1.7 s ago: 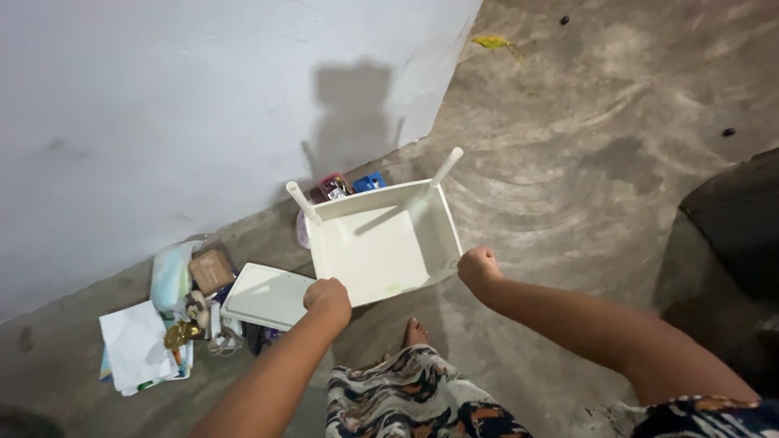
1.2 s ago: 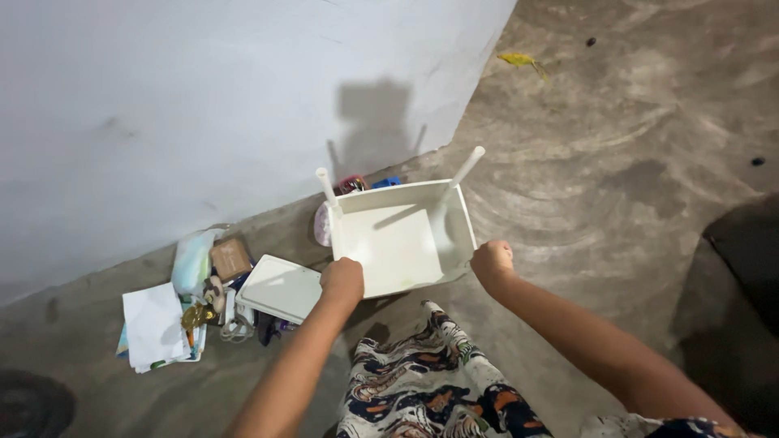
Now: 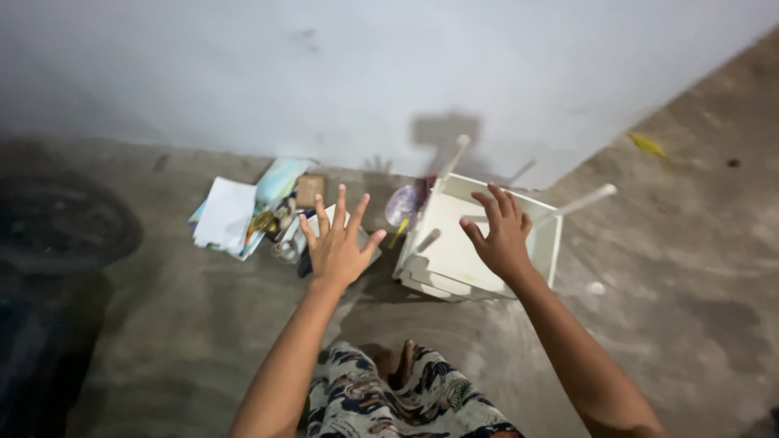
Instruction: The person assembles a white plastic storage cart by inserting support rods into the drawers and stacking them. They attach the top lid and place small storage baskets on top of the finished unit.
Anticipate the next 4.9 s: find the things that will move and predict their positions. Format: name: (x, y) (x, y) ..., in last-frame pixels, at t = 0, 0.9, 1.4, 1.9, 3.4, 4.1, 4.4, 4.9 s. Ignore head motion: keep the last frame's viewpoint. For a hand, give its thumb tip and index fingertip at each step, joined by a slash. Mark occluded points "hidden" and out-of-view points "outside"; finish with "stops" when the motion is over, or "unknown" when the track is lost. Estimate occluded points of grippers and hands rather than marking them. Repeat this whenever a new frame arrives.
white plastic top lid: (335, 231) (335, 231) (335, 231) (334, 234) (425, 185) (457, 202) stops
left hand: (382, 234)/(365, 196) (256, 242)/(250, 234) (290, 253)/(291, 254) (283, 249)/(286, 249) (330, 165)/(336, 172) (370, 190)/(374, 194) (369, 193)/(367, 192) (370, 203)/(373, 187)
right hand: (462, 223)/(475, 197) (350, 225)/(351, 226) (348, 258)/(349, 263) (344, 261)/(343, 264) (487, 249)/(502, 245) (532, 260)/(535, 252) (533, 261)/(532, 253) (533, 264)/(528, 254)

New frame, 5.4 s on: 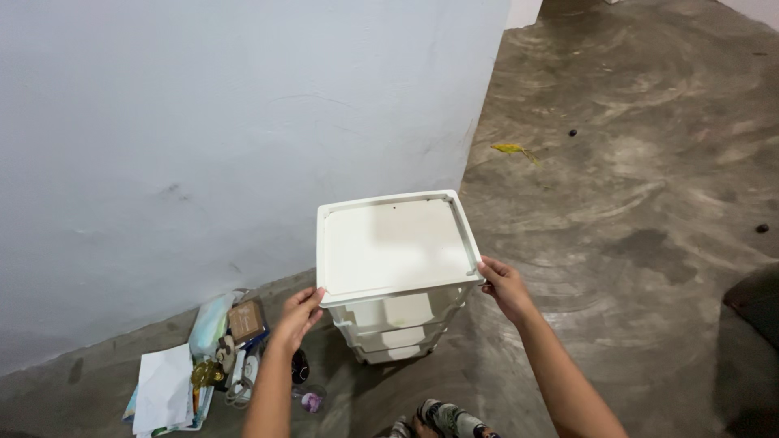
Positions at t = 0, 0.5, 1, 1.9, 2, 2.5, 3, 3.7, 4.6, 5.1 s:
white plastic storage cart: (394, 320) (394, 320) (394, 320) (394, 320) (394, 320) (394, 320) (366, 327) (348, 314) stops
white plastic top lid: (397, 245) (397, 243) (397, 242) (397, 241) (397, 240) (387, 240) (377, 245) (354, 239) (335, 247) (335, 247)
left hand: (320, 292)/(323, 292) (321, 287)/(325, 291) (325, 290)/(325, 290) (326, 287)/(324, 288) (327, 287)/(324, 289) (316, 288)/(324, 291) (313, 295)/(327, 295) (317, 311)/(318, 301) stops
right hand: (481, 264)/(474, 260) (481, 263)/(474, 258) (481, 261)/(476, 258) (480, 264)/(479, 256) (480, 263)/(479, 256) (469, 261)/(487, 246) (325, 295)/(315, 282) (306, 296)/(294, 284) (297, 307)/(283, 298) (298, 310)/(284, 299)

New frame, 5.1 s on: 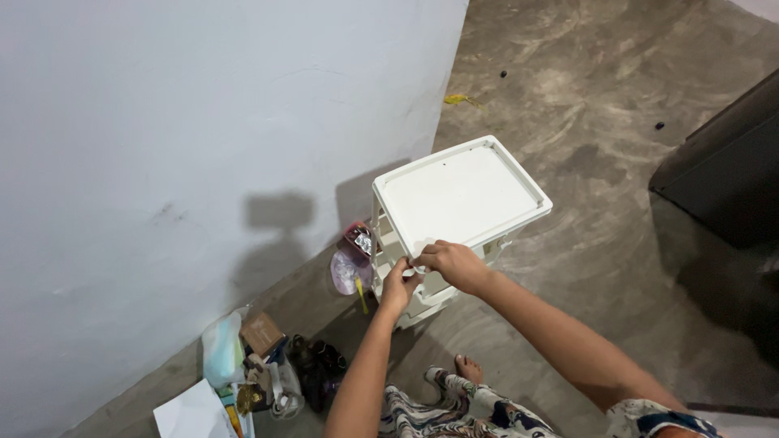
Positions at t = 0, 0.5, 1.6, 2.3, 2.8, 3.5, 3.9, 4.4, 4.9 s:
white plastic storage cart: (428, 280) (427, 279) (443, 272) (443, 272) (447, 267) (453, 267) (458, 263) (465, 257) (475, 258)
white plastic top lid: (459, 197) (462, 196) (472, 195) (490, 178) (499, 168) (498, 173) (490, 177) stops
left hand: (421, 275)/(415, 264) (416, 265)/(416, 266) (410, 260)/(408, 264) (541, 212)/(541, 193) (534, 206)/(539, 193) (533, 204)/(538, 194) stops
right hand: (435, 268)/(415, 263) (431, 265)/(420, 246) (558, 201)/(557, 196) (530, 202)/(512, 203) (527, 205)/(510, 205) (517, 217)/(507, 212) stops

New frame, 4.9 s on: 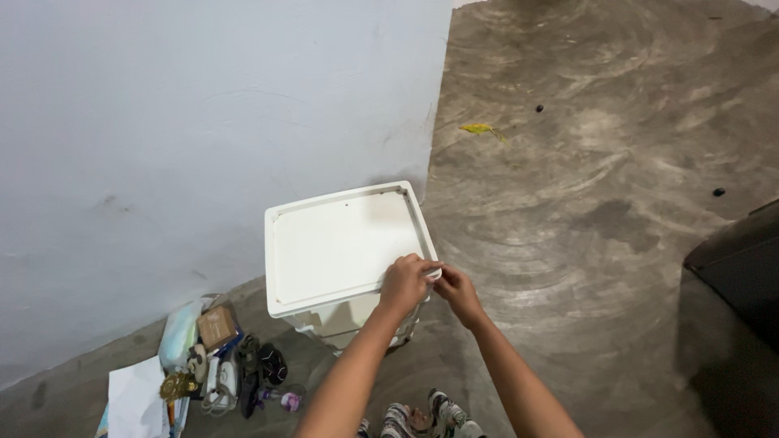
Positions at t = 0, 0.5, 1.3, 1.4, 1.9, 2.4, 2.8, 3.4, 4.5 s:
white plastic top lid: (349, 246) (351, 245) (347, 247) (347, 247) (347, 247) (353, 246) (355, 247) (369, 278) (370, 278)
left hand: (432, 279)/(442, 266) (431, 280)/(435, 258) (346, 235)/(319, 218) (301, 232)/(266, 220) (311, 254)/(276, 242) (294, 254)/(274, 249) (281, 254)/(292, 259) (287, 253)/(291, 251) (279, 245)/(274, 256)
right hand: (436, 276)/(430, 270) (436, 281)/(429, 264) (439, 243)/(455, 226) (444, 222)/(460, 203) (406, 245)/(418, 222) (414, 235)/(429, 217) (444, 217)/(452, 211) (438, 216)/(438, 227) (418, 202)/(422, 214)

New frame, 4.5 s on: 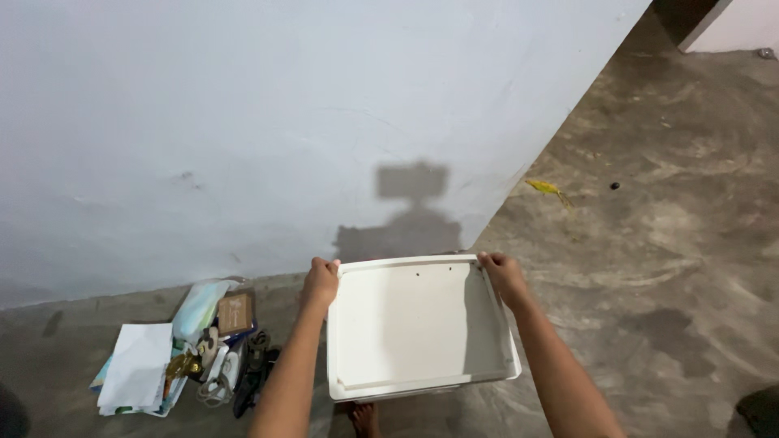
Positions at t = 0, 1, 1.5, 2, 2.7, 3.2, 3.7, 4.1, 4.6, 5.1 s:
white plastic storage cart: (408, 394) (408, 394) (408, 394) (408, 394) (408, 394) (397, 394) (396, 401) (362, 387) (324, 350) (327, 354)
white plastic top lid: (419, 324) (425, 317) (417, 311) (414, 308) (420, 284) (416, 272) (389, 267) (365, 242) (341, 221) (338, 217)
left hand: (337, 260)/(327, 268) (352, 261)/(339, 250) (414, 316)/(401, 311) (411, 302)/(408, 301) (386, 301)/(376, 289) (340, 319)/(336, 318) (305, 315)/(311, 314) (271, 290)/(276, 291) (255, 283)/(262, 277) (257, 282)/(263, 275)
right hand: (482, 256)/(481, 268) (487, 250)/(496, 247) (428, 312)/(443, 310) (421, 315)/(435, 308) (443, 282)/(449, 290) (495, 301)/(497, 304) (479, 293)/(477, 299) (455, 267)/(456, 275) (428, 245)/(426, 247) (429, 235)/(424, 237)

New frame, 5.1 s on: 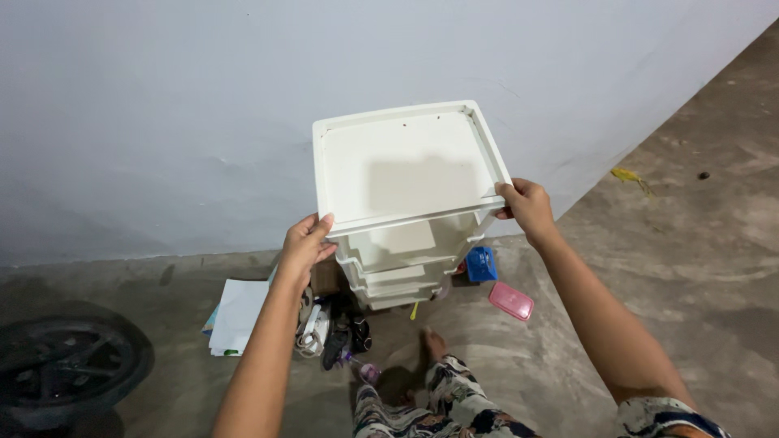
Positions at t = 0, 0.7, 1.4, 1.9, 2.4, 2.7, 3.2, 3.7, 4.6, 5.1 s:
white plastic storage cart: (404, 247) (403, 241) (416, 243) (418, 238) (419, 232) (415, 231) (414, 235) (414, 231) (393, 240) (393, 240)
white plastic top lid: (408, 165) (406, 160) (428, 173) (421, 174) (421, 169) (418, 167) (421, 168) (421, 165) (378, 178) (378, 178)
left hand: (330, 217)/(334, 216) (329, 204)/(334, 206) (355, 216)/(359, 214) (356, 210)/(358, 207) (352, 203)/(352, 201) (349, 204)/(347, 201) (350, 203)/(352, 199) (350, 203)/(346, 200) (329, 190)/(324, 180) (329, 165)/(367, 147)
right hand: (501, 184)/(494, 190) (498, 178)/(493, 185) (512, 196)/(505, 198) (497, 196)/(491, 198) (495, 192)/(485, 194) (494, 189)/(487, 188) (497, 192)/(487, 193) (498, 193)/(488, 195) (489, 149)/(496, 137) (394, 191)/(388, 170)

